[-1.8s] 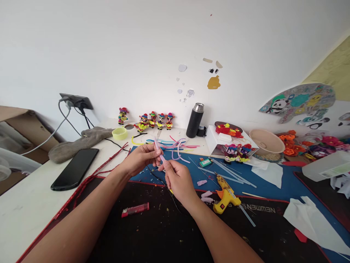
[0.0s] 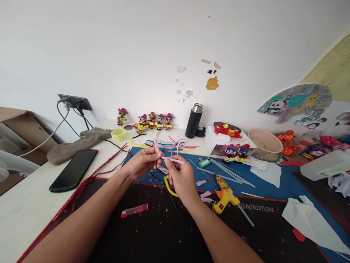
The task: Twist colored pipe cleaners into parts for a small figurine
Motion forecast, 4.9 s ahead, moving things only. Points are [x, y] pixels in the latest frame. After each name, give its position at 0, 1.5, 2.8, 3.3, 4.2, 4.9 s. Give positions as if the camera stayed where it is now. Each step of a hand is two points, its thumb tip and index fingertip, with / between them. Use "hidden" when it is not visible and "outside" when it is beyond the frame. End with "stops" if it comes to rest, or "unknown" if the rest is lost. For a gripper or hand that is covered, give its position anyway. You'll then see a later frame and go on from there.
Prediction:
left hand: [163, 154]/[161, 157] [163, 157]/[161, 159] [162, 161]/[160, 165] [165, 154]/[160, 158] [168, 157]/[162, 159] [168, 157]/[163, 159]
right hand: [165, 157]/[166, 162] [160, 162]/[163, 169] [159, 164]/[160, 173] [162, 159]/[162, 167] [161, 165]/[162, 172] [162, 164]/[159, 171]

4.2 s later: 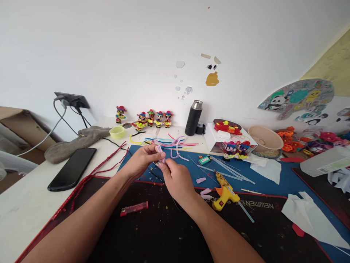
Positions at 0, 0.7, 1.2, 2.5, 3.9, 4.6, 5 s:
left hand: [167, 155]/[162, 157] [167, 155]/[162, 157] [163, 153]/[161, 157] [158, 146]/[155, 150] [162, 145]/[153, 153] [163, 146]/[151, 156] [162, 145]/[151, 156]
right hand: [160, 163]/[161, 169] [161, 162]/[158, 169] [159, 161]/[157, 173] [165, 154]/[165, 168] [167, 154]/[168, 167] [168, 153]/[170, 169] [170, 153]/[168, 167]

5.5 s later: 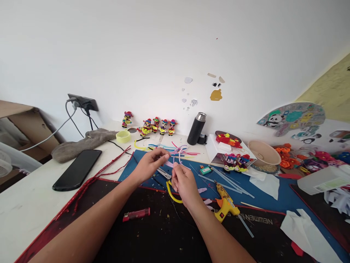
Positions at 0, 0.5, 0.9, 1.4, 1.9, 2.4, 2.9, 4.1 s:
left hand: [171, 156]/[169, 160] [173, 163]/[170, 169] [174, 164]/[170, 171] [174, 162]/[171, 169] [171, 157]/[166, 161] [176, 165]/[172, 170] [175, 166]/[171, 171] [170, 161]/[170, 160]

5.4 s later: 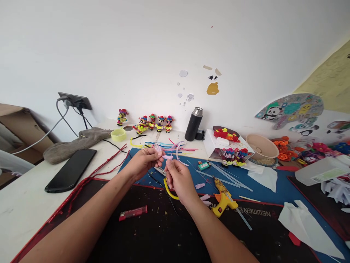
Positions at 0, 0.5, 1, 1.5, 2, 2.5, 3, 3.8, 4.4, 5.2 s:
light purple pipe cleaner: [164, 156] [164, 157] [165, 159] [166, 159] [165, 161] [164, 164] [163, 177] [170, 164] [170, 160] [171, 160]
left hand: [165, 154]/[165, 155] [164, 155]/[164, 157] [168, 161]/[165, 165] [170, 166]/[166, 169] [170, 171]/[167, 171] [169, 172]/[163, 176] [165, 176]/[160, 181] [173, 167]/[168, 175] [173, 162]/[163, 171] [173, 160]/[161, 170]
right hand: [168, 158]/[166, 171] [168, 158]/[169, 164] [168, 159]/[169, 165] [168, 159]/[169, 166] [166, 159]/[169, 169] [165, 160]/[169, 170] [161, 165]/[161, 166] [170, 158]/[174, 164] [172, 156]/[172, 161] [172, 156]/[173, 166]

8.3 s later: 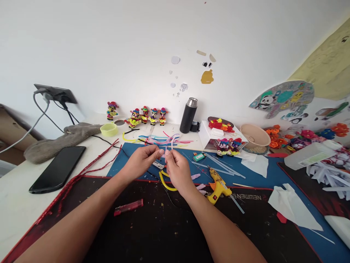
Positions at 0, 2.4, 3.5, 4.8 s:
left hand: [164, 151]/[154, 160] [165, 154]/[161, 159] [167, 154]/[158, 163] [165, 156]/[165, 160]

